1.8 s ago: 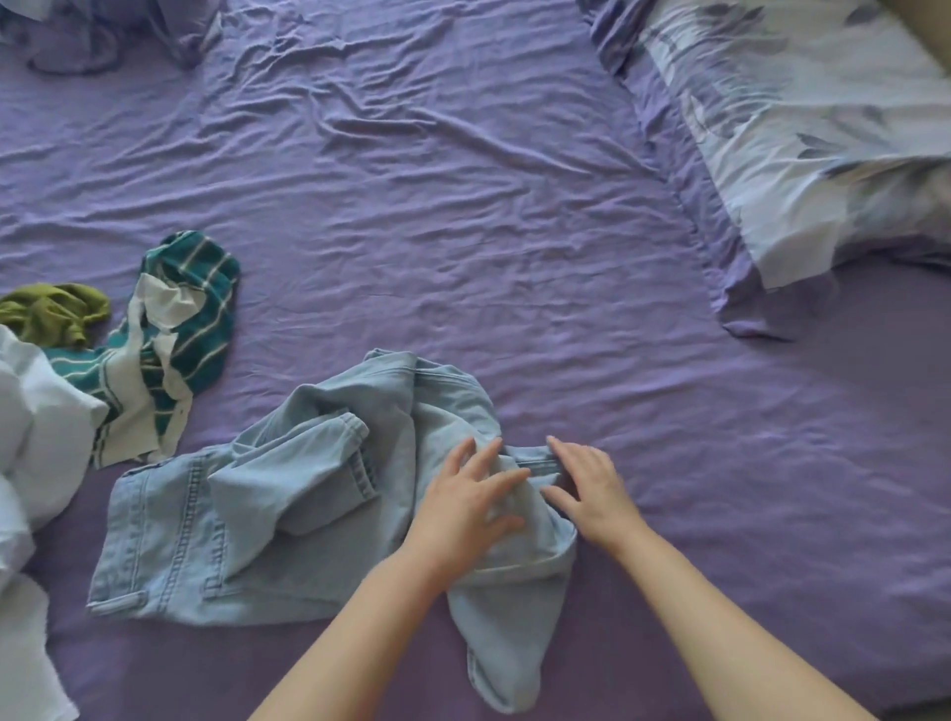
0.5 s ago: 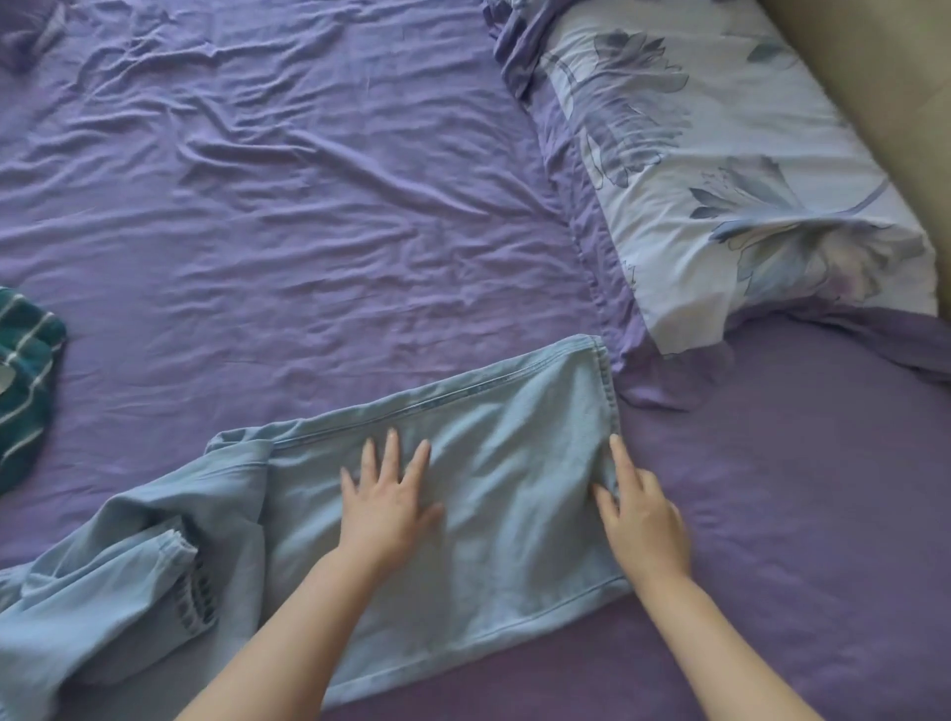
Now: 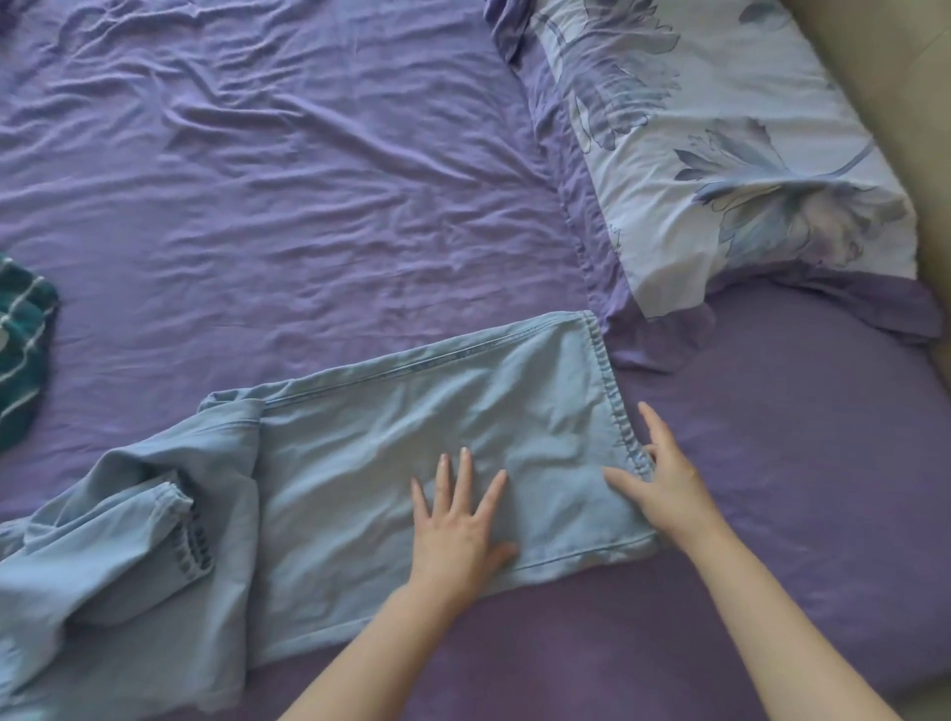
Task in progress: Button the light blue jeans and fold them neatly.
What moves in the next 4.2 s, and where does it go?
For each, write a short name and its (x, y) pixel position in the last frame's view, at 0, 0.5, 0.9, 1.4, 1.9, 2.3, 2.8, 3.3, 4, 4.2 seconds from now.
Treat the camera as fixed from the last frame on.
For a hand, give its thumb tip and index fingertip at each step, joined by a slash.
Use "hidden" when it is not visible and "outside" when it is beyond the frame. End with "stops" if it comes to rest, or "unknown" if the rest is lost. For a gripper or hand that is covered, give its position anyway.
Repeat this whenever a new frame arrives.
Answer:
light blue jeans: (297, 528) (297, 536) (301, 525) (242, 542) (196, 574) (221, 572) (272, 573) (457, 521) (469, 503) (471, 495)
left hand: (514, 540)/(500, 464) (525, 589)/(519, 520) (425, 672)/(435, 605) (137, 610)/(122, 565) (150, 623)/(156, 607) (181, 491)/(173, 473) (358, 385)/(360, 394) (618, 347)/(614, 341) (589, 352)/(578, 358) (586, 306)/(578, 318)
right hand: (603, 470)/(637, 400) (550, 546)/(528, 483) (423, 473)/(420, 429) (249, 560)/(242, 507) (118, 555)/(129, 541) (293, 615)/(254, 584) (522, 551)/(534, 531) (676, 557)/(694, 507) (659, 519)/(667, 503) (664, 508)/(673, 498)

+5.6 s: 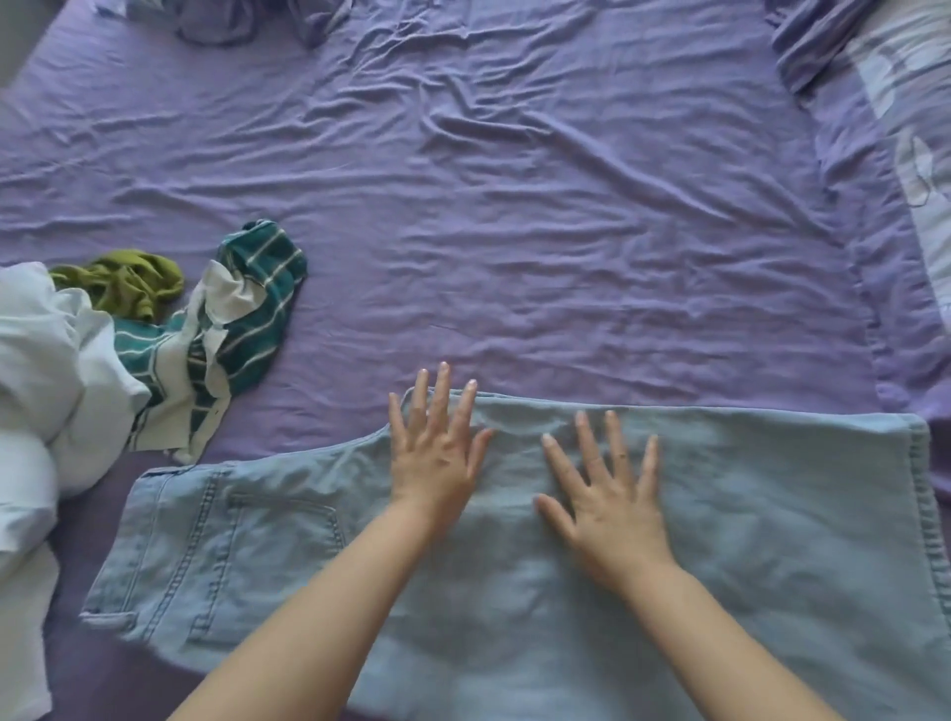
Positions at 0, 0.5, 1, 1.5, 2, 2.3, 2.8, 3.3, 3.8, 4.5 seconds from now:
light blue jeans: (505, 557) (438, 562) (407, 548) (361, 598) (575, 626) (650, 600) (644, 587) (650, 576) (639, 582) (658, 651)
left hand: (492, 431)/(473, 384) (420, 454)/(425, 401) (164, 551)/(137, 544) (129, 557)/(140, 541) (399, 704)/(424, 632) (475, 590)/(473, 520) (483, 572)/(465, 506) (492, 555)/(467, 490) (406, 574)/(359, 513) (447, 458)/(439, 398)
right hand: (535, 494)/(544, 441) (421, 509)/(447, 458) (256, 584)/(267, 511) (193, 571)/(246, 493) (477, 573)/(523, 491) (573, 568)/(635, 498) (574, 555)/(611, 492) (533, 566)/(548, 502) (484, 623)/(515, 559) outside/(379, 682)

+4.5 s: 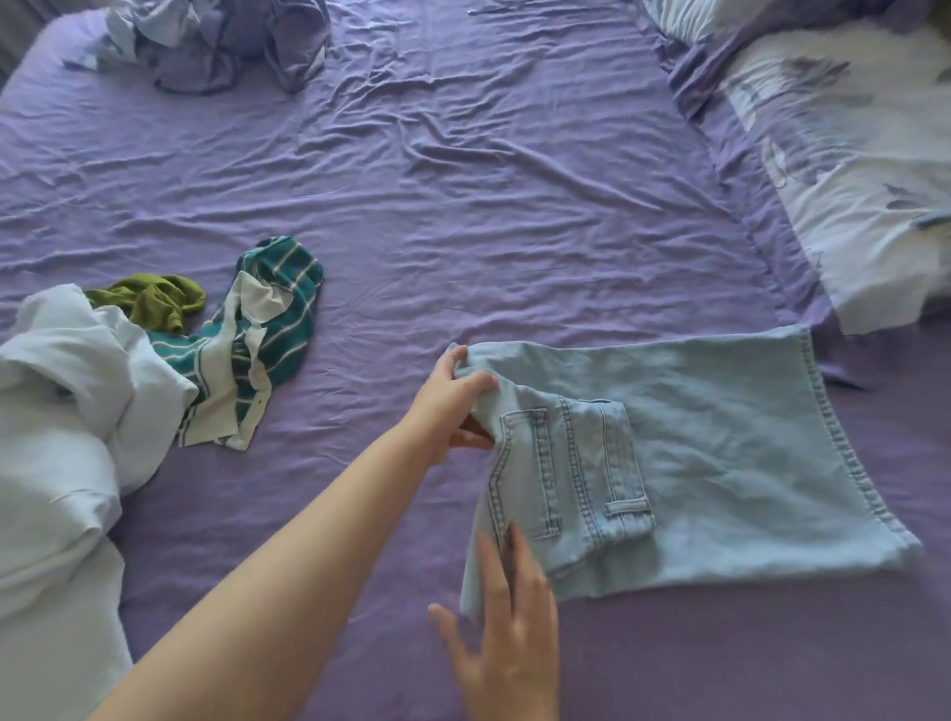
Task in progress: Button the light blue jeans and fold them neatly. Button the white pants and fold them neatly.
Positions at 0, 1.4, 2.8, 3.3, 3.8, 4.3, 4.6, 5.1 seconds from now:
light blue jeans: (661, 461) (729, 460) (683, 326) (652, 300) (662, 298) (632, 279) stops
left hand: (493, 379)/(474, 344) (807, 354)/(798, 319) (652, 318)/(625, 293) (620, 338)/(606, 292) (614, 371)/(589, 341) (534, 486)/(503, 476) (355, 581)/(336, 565) outside
right hand: (431, 600)/(476, 529) (879, 538)/(899, 504) (798, 337)/(822, 293) (730, 322)/(759, 279) (705, 371)/(704, 346) (601, 451)/(597, 425) (433, 556)/(452, 517) outside/(54, 651)

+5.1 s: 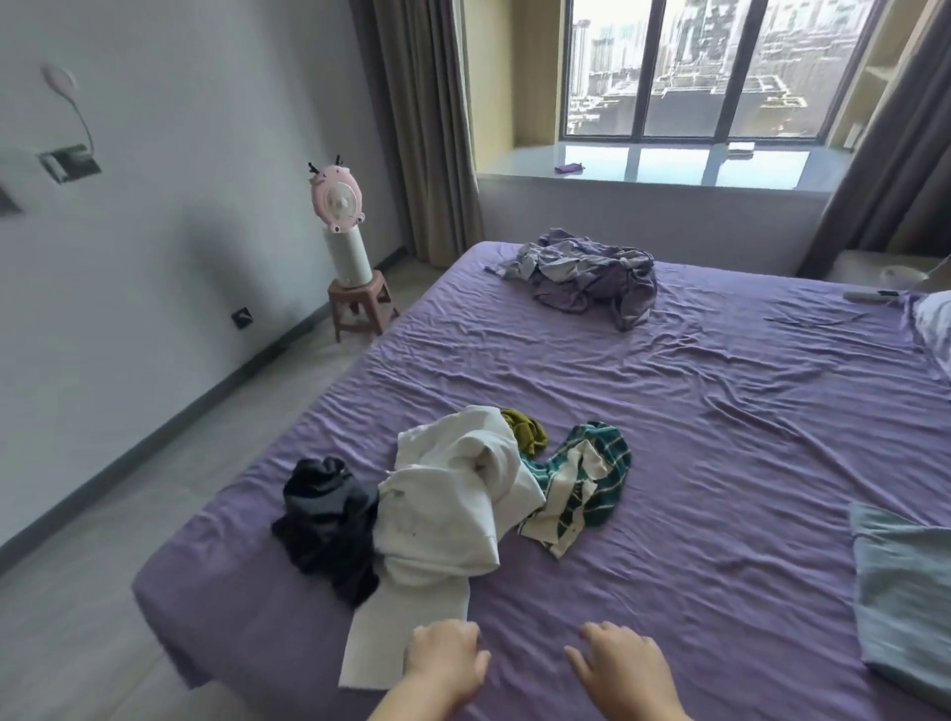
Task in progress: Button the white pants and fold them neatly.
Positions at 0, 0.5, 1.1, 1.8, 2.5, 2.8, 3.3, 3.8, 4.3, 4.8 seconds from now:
white pants: (441, 513) (441, 513) (462, 508) (452, 513) (464, 495) (459, 452) (476, 402) (554, 313) (713, 373) (758, 540)
left hand: (488, 646)/(473, 637) (394, 560)/(385, 568) (399, 519)/(390, 513) (384, 479)/(369, 499) (460, 422)/(463, 406) (449, 360)/(465, 340) (392, 242)/(399, 214) (391, 55)/(377, 52) outside (672, 333)/(648, 352)
right hand: (559, 641)/(576, 635) (430, 541)/(455, 530) (421, 490)/(425, 453) (456, 453)/(455, 450) (506, 458)/(504, 426) (522, 423)/(521, 367) (586, 375)/(584, 311) (825, 158)/(819, 142) unknown

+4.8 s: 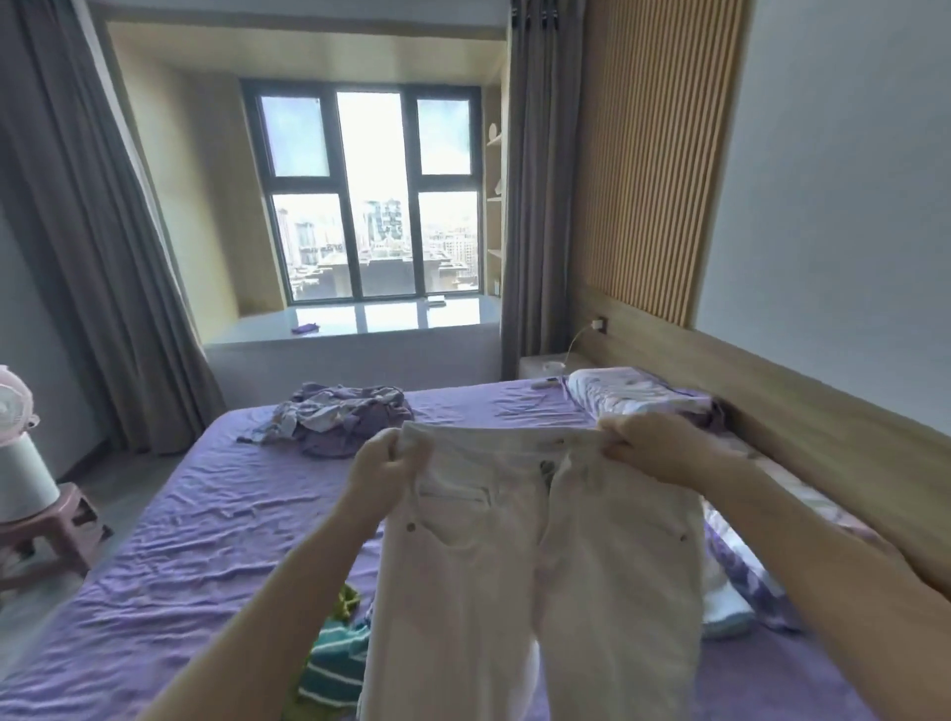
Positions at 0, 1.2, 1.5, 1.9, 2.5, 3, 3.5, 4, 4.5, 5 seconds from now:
white pants: (535, 572) outside outside outside outside outside outside outside outside (524, 670)
left hand: (425, 443)/(415, 462) (458, 705)/(437, 661) outside/(421, 710) outside (530, 718)/outside (519, 715)/outside outside outside outside (450, 591)/(445, 604)
right hand: (602, 444)/(612, 443) (575, 706)/(578, 700) outside/(557, 715) outside outside outside outside outside/(541, 714) outside/(604, 697) (583, 604)/(583, 593)

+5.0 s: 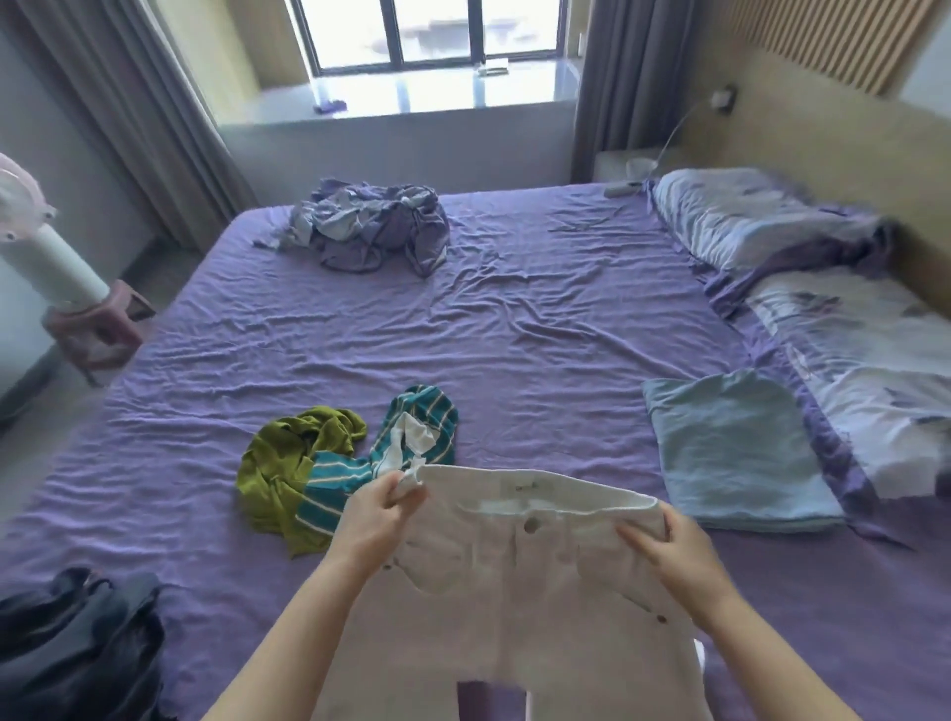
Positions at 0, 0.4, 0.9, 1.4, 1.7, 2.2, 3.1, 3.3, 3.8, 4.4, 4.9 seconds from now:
white pants: (513, 602) (529, 389) (559, 259) (644, 125) (643, 134) (677, 40) (448, 370) (423, 484) (336, 544) (462, 632) (275, 617)
left hand: (427, 489)/(418, 505) (344, 179)/(341, 228) outside outside outside unknown
right hand: (614, 526)/(617, 512) (694, 233)/(709, 248) outside unknown

